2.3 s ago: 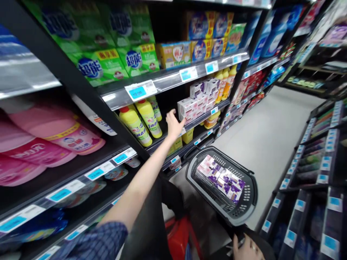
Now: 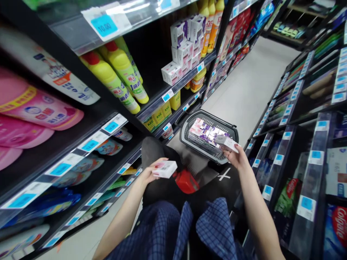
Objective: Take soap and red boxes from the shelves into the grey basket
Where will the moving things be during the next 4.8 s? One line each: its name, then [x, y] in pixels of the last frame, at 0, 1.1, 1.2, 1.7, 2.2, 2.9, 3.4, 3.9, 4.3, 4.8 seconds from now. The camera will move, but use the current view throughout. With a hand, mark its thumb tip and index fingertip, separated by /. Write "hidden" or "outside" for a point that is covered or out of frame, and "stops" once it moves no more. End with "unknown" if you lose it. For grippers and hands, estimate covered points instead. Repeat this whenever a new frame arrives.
pink and white LUX soap box: [226, 143] [208, 124] [208, 123] [206, 123] [205, 123] [204, 122] [204, 122] [204, 122] hidden hidden
pink and white LUX soap box: [165, 170] [158, 164] [158, 164] [157, 168] [157, 165] [156, 168] [157, 165] [169, 166] [187, 167] [203, 186]
left hand: [160, 169]/[167, 158] [154, 164]/[161, 155] [154, 164]/[161, 155] [151, 164]/[159, 158] [151, 163]/[160, 155] stops
right hand: [233, 144]/[226, 142] [208, 129]/[211, 123] [207, 129]/[211, 123] [207, 126]/[211, 122] [194, 123]/[196, 118] [206, 122]/[206, 123] [197, 122]/[198, 118] [203, 128]/[203, 124] [194, 183]/[199, 152] [219, 195]/[212, 180]

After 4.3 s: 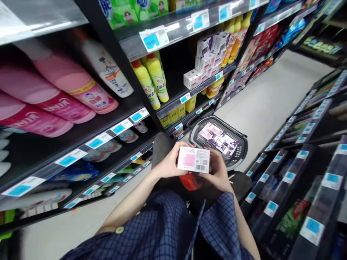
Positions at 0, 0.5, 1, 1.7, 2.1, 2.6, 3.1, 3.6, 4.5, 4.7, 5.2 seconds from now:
pink and white LUX soap box: [194, 160] [205, 176] [197, 175] [198, 182] [230, 175] [242, 184] [238, 180] stops
left hand: [190, 172]/[190, 149] [199, 171]/[199, 163] [195, 165]/[200, 163] [199, 175]/[197, 174] [214, 136]/[215, 134] [220, 133]/[221, 132] [220, 134]/[221, 132] [218, 135]/[220, 133] [208, 144]/[207, 129] [208, 144]/[206, 129] [208, 127]/[207, 123]
right hand: [197, 175]/[206, 149] [218, 184]/[213, 174] [200, 190]/[209, 173] [204, 188]/[205, 175] [236, 176]/[233, 171] [245, 178]/[241, 174] [244, 175]/[239, 172] stops

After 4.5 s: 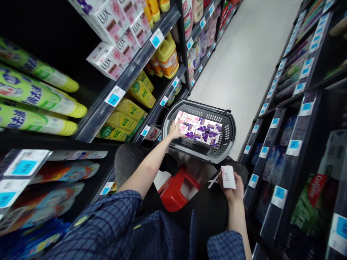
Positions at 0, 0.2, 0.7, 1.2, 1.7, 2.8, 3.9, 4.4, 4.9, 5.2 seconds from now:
pink and white LUX soap box: [228, 177] [228, 177] [228, 178] [228, 177] [227, 177] [226, 175] outside outside [166, 122] [184, 114]
left hand: [186, 138]/[179, 120] [186, 138]/[178, 120] [180, 116]/[178, 111] [184, 119]/[182, 111] [188, 138]/[191, 124] [196, 142]/[196, 134] outside outside [165, 130]/[166, 117] [178, 119]/[184, 110]
right hand: [233, 172]/[227, 168] [233, 172]/[227, 168] [232, 173]/[228, 168] [233, 172]/[229, 169] [232, 172]/[229, 169] [232, 171]/[228, 166] outside/[167, 252] [219, 194]/[230, 187] [226, 183]/[233, 176] [227, 181]/[234, 174]

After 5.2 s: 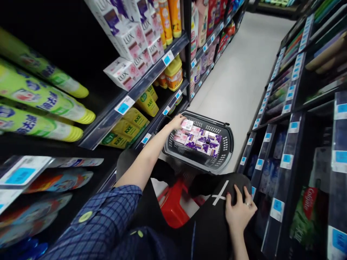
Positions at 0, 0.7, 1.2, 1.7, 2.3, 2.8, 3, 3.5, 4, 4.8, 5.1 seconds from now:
left hand: [181, 129]/[186, 120] [181, 130]/[187, 121] [180, 129]/[186, 121] [179, 128]/[184, 115] [126, 80]/[98, 59] [140, 88]/[120, 66] [173, 122]/[178, 108] [180, 129]/[188, 120] [180, 129]/[186, 121] [180, 129]/[186, 121] [178, 126]/[181, 112]

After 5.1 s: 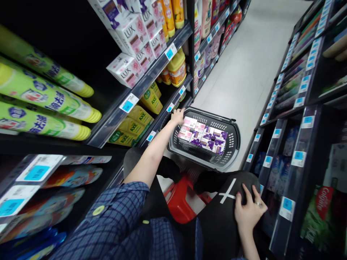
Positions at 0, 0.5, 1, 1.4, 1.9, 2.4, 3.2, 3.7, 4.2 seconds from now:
pink and white LUX soap box: [117, 65] [117, 65] [150, 133] [180, 197] [181, 197] [208, 194] [185, 196] [192, 170] [181, 134]
pink and white LUX soap box: [129, 73] [129, 73] [101, 76] [173, 191] [174, 189] [171, 183] [170, 179] [169, 182] hidden
left hand: [182, 123]/[185, 110] [127, 76]/[98, 54] [108, 88]/[101, 80] [171, 202]/[173, 187] [168, 182]/[178, 183] [167, 181]/[178, 178] [168, 180]/[175, 175] [169, 183]/[171, 177] unknown
right hand: [239, 192]/[243, 185] [240, 193]/[243, 184] [240, 193]/[243, 186] [161, 228]/[182, 189] [168, 219]/[180, 185] [223, 200]/[206, 181] [181, 201]/[201, 193] [185, 176]/[203, 165] [183, 143]/[187, 129]

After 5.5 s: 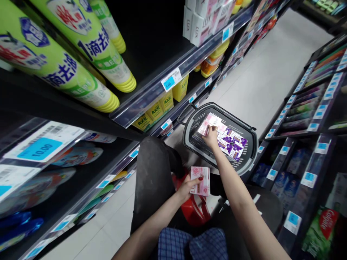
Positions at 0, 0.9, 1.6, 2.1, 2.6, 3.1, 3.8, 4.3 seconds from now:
pink and white LUX soap box: [200, 181] [200, 181] [200, 181] [199, 174] [211, 192] [201, 193] [208, 185] [216, 139]
left hand: [204, 179]/[199, 173] [203, 179]/[198, 174] [204, 178]/[199, 173] [198, 170]/[196, 167] [216, 212]/[210, 181] [199, 190]/[197, 181] [208, 202]/[201, 174] [206, 196]/[206, 186]
right hand: [203, 136]/[208, 125] [218, 124]/[218, 126] [217, 123]/[217, 126] [214, 163]/[212, 160] unknown

